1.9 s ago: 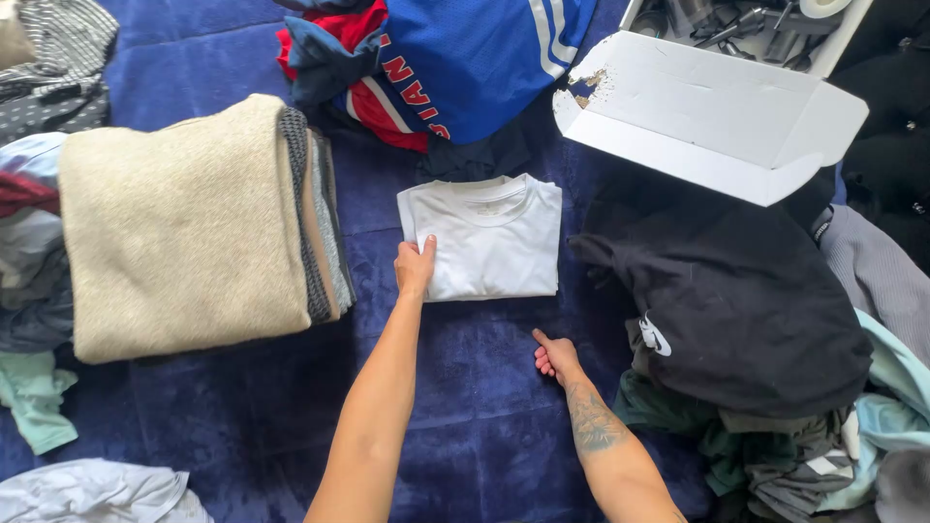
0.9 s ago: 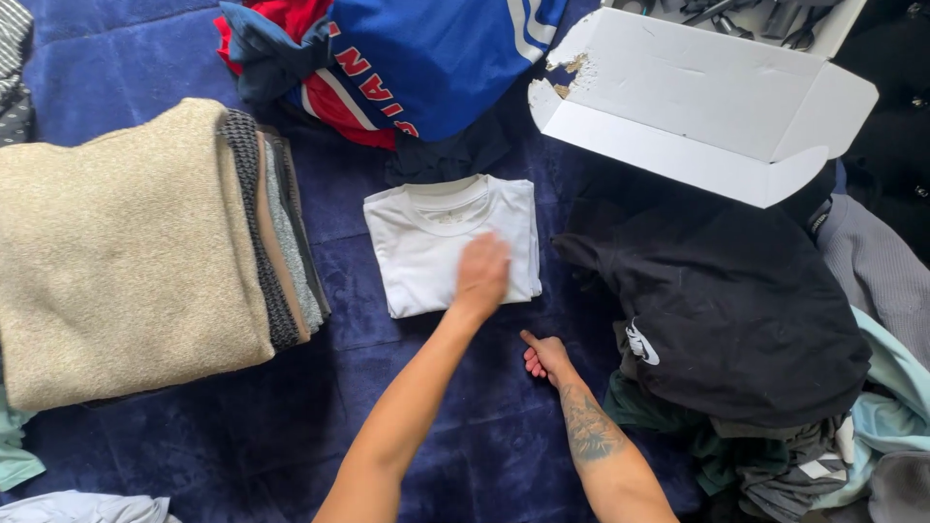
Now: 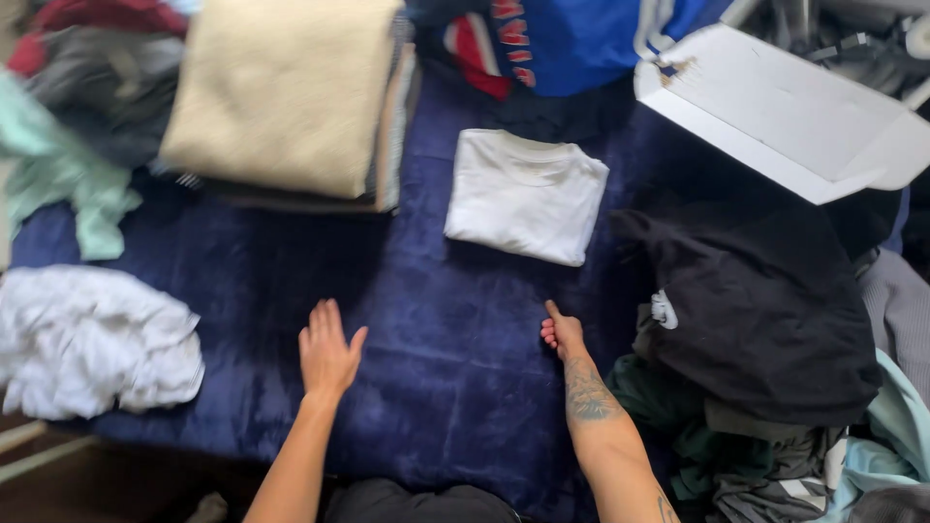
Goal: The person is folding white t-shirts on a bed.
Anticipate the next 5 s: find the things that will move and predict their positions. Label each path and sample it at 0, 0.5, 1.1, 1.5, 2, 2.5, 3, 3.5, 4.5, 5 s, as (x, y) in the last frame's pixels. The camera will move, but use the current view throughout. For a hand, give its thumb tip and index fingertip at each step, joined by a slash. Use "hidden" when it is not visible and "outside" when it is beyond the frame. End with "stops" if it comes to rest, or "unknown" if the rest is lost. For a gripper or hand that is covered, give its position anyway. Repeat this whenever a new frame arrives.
white t-shirt: (105, 341) (105, 341) (105, 341) (105, 341) (91, 347) (51, 339) outside outside outside (86, 491)
left hand: (364, 328)/(328, 299) (287, 500)/(288, 501) outside outside (22, 483)/(32, 477) (48, 395)/(39, 380) outside outside outside outside
right hand: (545, 302)/(544, 324) (554, 364)/(550, 377) (387, 437)/(392, 448) (309, 436)/(336, 439) (141, 395)/(158, 386) (125, 380)/(126, 378) outside outside outside outside

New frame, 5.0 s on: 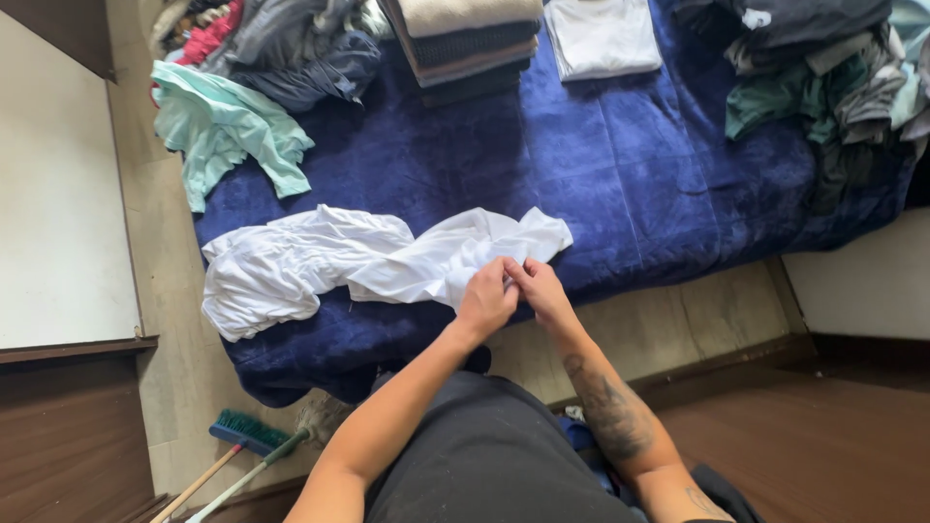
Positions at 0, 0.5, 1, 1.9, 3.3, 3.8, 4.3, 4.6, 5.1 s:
white t-shirt: (458, 259) (519, 261) (685, 375) (767, 401) (813, 342) (824, 318) (744, 303) (583, 270) (648, 219)
left hand: (513, 276)/(512, 271) (528, 248)/(529, 240) (603, 357)/(614, 363) (711, 267)/(710, 270) (798, 74)/(808, 72) (809, 47)/(796, 55) (571, 29)/(588, 12) (449, 9)/(438, 26) (609, 45)/(610, 47)
right hand: (511, 263)/(503, 273) (617, 266)/(605, 275) (796, 380)/(775, 392) (882, 465)/(884, 471) (860, 437)/(896, 451) outside (882, 455)/(885, 453) (627, 443)/(634, 433) (719, 292)/(710, 293)

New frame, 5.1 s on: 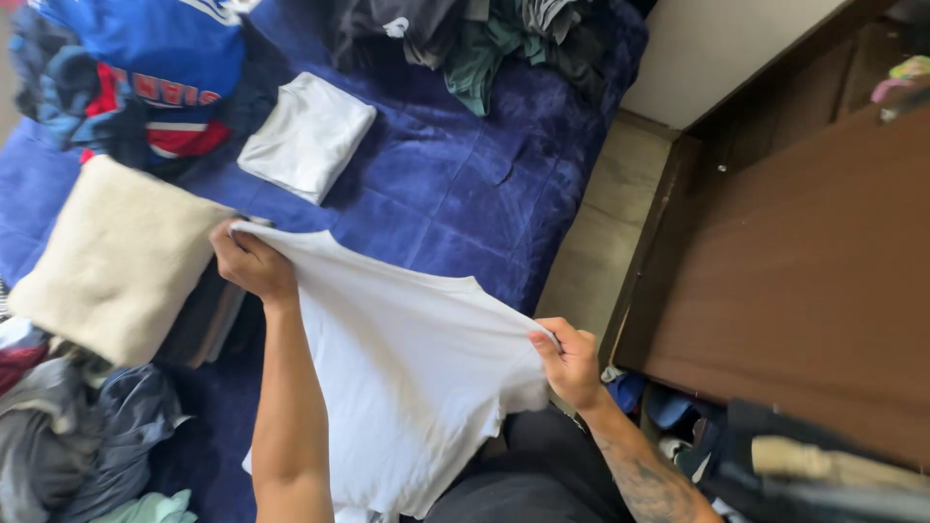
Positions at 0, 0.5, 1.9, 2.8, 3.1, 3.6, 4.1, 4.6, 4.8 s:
white t-shirt: (400, 370) (425, 184) (419, 145) (412, 127) (416, 129) (401, 147) (401, 148) (402, 133) (397, 131)
left hand: (233, 225)/(239, 220) (384, 59)/(380, 61) (397, 79)/(395, 70) (388, 98)/(356, 81) (397, 123)/(367, 107) (317, 201)/(296, 205) (306, 234)/(298, 237) (357, 65)/(355, 78) (336, 73)/(335, 78)
right hand: (531, 334)/(530, 330) (536, 136)/(538, 137) (521, 108)/(522, 101) (480, 101)/(489, 77) (402, 79)/(389, 54) (372, 52)/(362, 40) (358, 36)/(361, 37) (358, 19)/(354, 20) (352, 35)/(342, 24)

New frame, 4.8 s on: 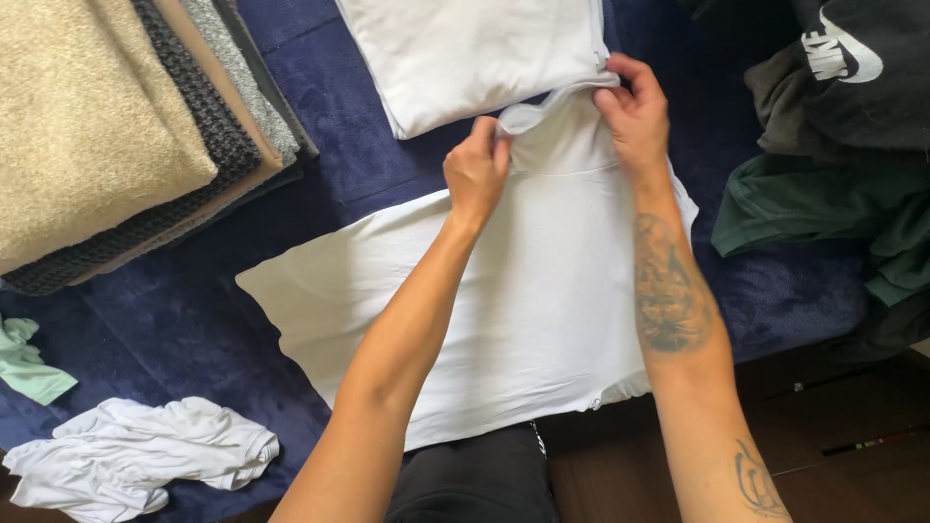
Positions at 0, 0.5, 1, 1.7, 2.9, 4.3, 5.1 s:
white t-shirt: (487, 298) (475, 308) (443, 316) (418, 342) (416, 318) (401, 345) (417, 360)
left hand: (512, 135)/(506, 138) (469, 254)/(455, 206) (266, 297)/(227, 269) (214, 278)/(214, 279) (292, 351)/(282, 344) (277, 451)/(275, 464) (327, 340)/(288, 317)
right hand: (598, 94)/(609, 60) (537, 155)/(567, 108) (548, 148)/(580, 93) (489, 205)/(496, 199) (449, 285)/(473, 250) (593, 430)/(597, 432) (538, 325)/(564, 294)

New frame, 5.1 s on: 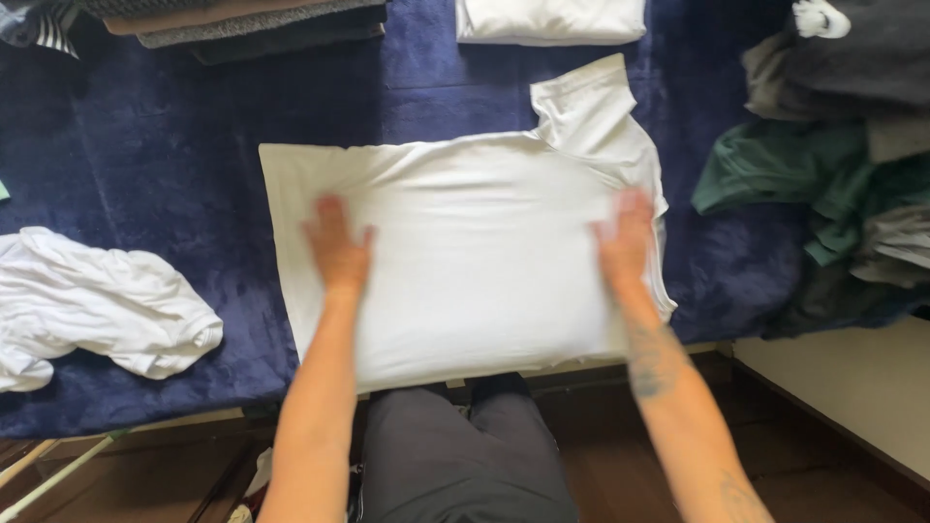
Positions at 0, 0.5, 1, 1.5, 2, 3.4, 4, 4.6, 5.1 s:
white t-shirt: (472, 254) (451, 235) (446, 234) (441, 233) (435, 215) (460, 220) (448, 217) (477, 244) (463, 273)
left hand: (374, 230)/(337, 198) (279, 137)/(271, 111) (217, 142)/(213, 165) (212, 143)/(215, 158) (251, 150)/(213, 142) (439, 279)/(409, 242) (384, 290)/(346, 265) (339, 370)/(346, 373) (322, 389)/(323, 387)
right hand: (592, 225)/(623, 191) (537, 121)/(520, 86) (541, 84)/(564, 96) (586, 80)/(574, 95) (500, 134)/(509, 97) (479, 257)/(497, 214) (525, 273)/(553, 239) (623, 346)/(628, 330) (603, 381)/(595, 371)

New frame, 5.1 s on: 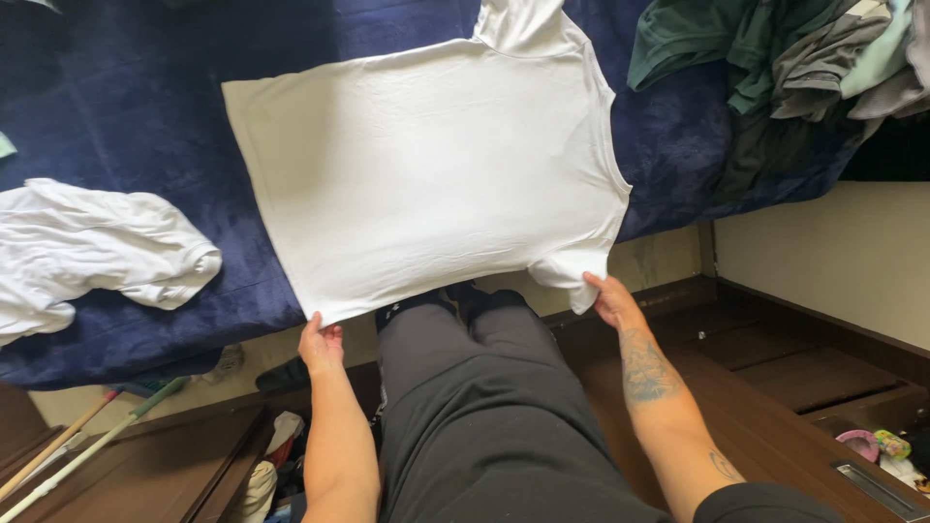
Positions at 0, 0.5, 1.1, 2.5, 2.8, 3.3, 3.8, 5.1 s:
white t-shirt: (436, 174) (422, 170) (448, 159) (456, 142) (458, 138) (450, 149) (468, 155) (434, 197)
left hand: (315, 310)/(317, 310) (247, 255)/(253, 257) (398, 249)/(392, 243) (312, 258)/(313, 262) (311, 253)/(294, 249) (386, 237)/(388, 240) (283, 225)/(286, 232) (224, 156)/(240, 166)
right hand: (586, 272)/(579, 268) (615, 189)/(596, 195) (490, 205)/(493, 191) (642, 210)/(650, 220) (637, 210)/(652, 216) (604, 185)/(610, 194) (623, 178)/(628, 186) (628, 61)/(623, 89)

